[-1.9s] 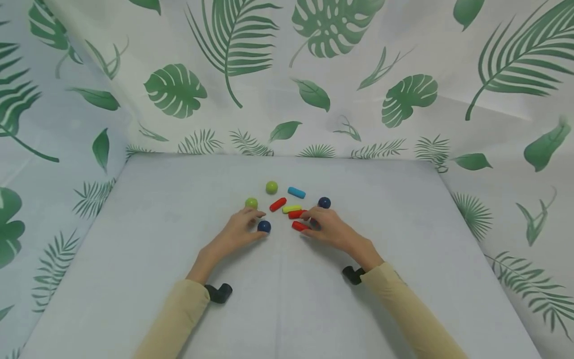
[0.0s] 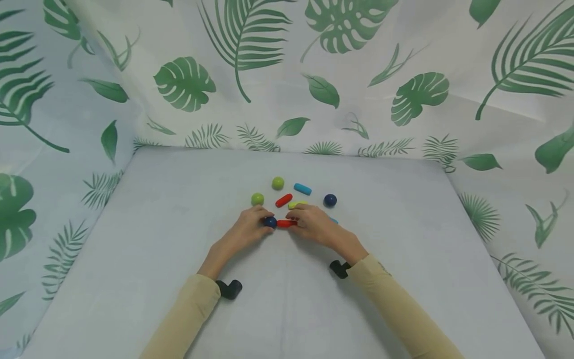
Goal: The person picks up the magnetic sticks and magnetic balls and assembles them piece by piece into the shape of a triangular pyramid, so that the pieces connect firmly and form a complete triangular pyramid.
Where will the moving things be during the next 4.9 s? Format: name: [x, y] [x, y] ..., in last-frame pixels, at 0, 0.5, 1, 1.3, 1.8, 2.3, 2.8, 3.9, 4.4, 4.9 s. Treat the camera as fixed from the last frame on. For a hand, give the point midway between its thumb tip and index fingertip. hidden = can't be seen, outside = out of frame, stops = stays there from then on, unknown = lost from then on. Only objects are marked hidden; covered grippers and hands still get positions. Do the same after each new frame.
dark blue magnetic ball: [330, 200] [330, 200] [330, 200] [330, 200] [330, 200] [330, 200] [330, 202] [310, 217] [303, 223] [299, 231]
right hand: [298, 224] [313, 218] [333, 207] [341, 201] [339, 199] [339, 200] [338, 202] [318, 218] [312, 223] [310, 229]

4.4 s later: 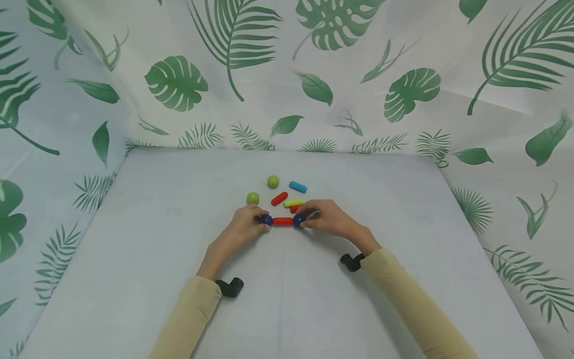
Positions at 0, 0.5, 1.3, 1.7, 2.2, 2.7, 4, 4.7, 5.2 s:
dark blue magnetic ball: [299, 220] [295, 229] [278, 246] [276, 246] stops
red magnetic stick: [283, 221] [280, 224] [269, 231] stops
red magnetic stick: [296, 209] [296, 209] [296, 209] [296, 209] [299, 208] [299, 210] [278, 218] stops
right hand: [308, 221] [306, 226] [290, 241] [296, 225] [306, 208] [306, 211] [286, 218] [301, 215] [316, 212]

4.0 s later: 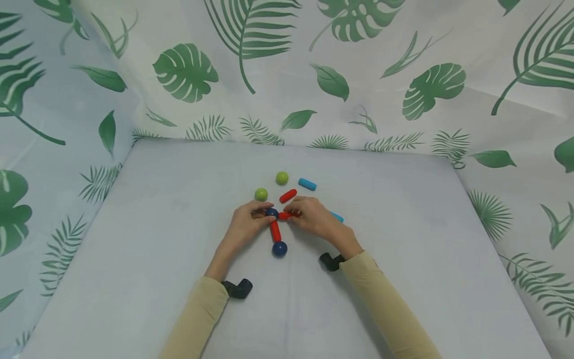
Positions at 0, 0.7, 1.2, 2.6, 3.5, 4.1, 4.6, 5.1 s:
dark blue magnetic ball: [272, 214] [271, 215] [271, 215] [263, 219] [263, 223] stops
red magnetic stick: [287, 216] [289, 216] [288, 212] [277, 212] [278, 221] stops
lime green magnetic ball: [261, 194] [261, 194] [261, 194] [261, 194] [260, 195] [265, 196] [283, 203] [292, 210]
left hand: [283, 213] [283, 214] [285, 215] [278, 217] [275, 222] stops
right hand: [295, 216] [311, 214] [326, 212] [302, 199] [271, 194] [274, 198] [291, 204] [298, 211]

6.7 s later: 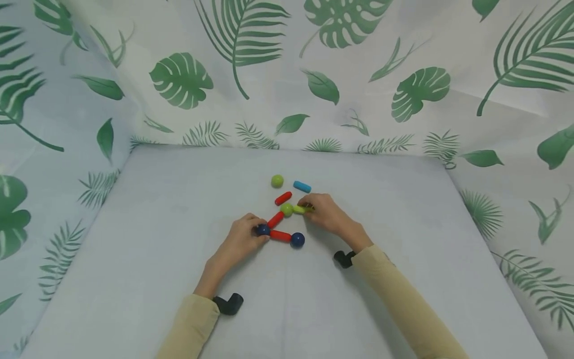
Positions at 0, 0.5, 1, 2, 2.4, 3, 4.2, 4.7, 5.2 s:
dark blue magnetic ball: [297, 240] [302, 235] [306, 234] [306, 231] stops
red magnetic stick: [281, 236] [285, 233] [289, 233] stops
left hand: [277, 232] [282, 232] [285, 231] [287, 231] [286, 205] [292, 198] [295, 200] [299, 201] [300, 201]
right hand: [310, 210] [310, 213] [307, 216] [309, 225] stops

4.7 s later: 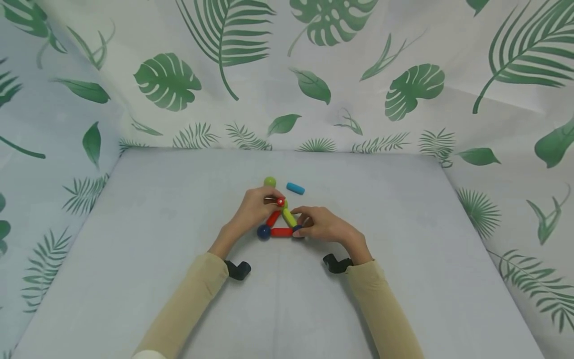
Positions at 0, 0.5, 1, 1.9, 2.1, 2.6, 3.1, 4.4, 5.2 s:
light blue magnetic stick: [295, 187] [295, 187] [295, 187] [297, 189] [299, 188] [290, 184] [262, 200] [273, 219] [273, 220]
left hand: [291, 204] [293, 204] [289, 196] [307, 185] [310, 189] [300, 186] [274, 201] [279, 228] [278, 230]
right hand: [302, 225] [302, 224] [303, 224] [302, 225] [302, 225] [302, 224] [302, 224] [306, 224] [329, 218]

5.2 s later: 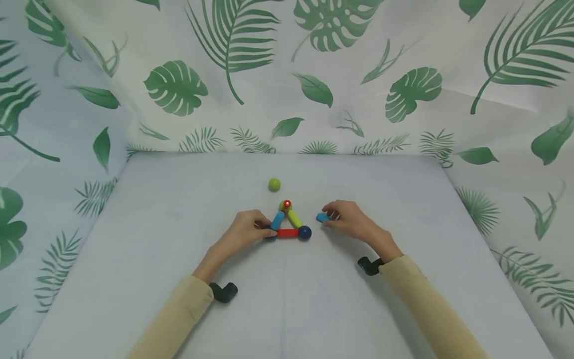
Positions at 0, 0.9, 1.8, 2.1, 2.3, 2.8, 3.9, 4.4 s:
light blue magnetic stick: [323, 216] [314, 214] [297, 219] stops
left hand: [284, 230] [283, 230] [283, 230] [284, 229] [283, 228] [275, 199] [288, 185] [288, 190]
right hand: [333, 218] [322, 215] [306, 219] [307, 221] [310, 226] [312, 231] stops

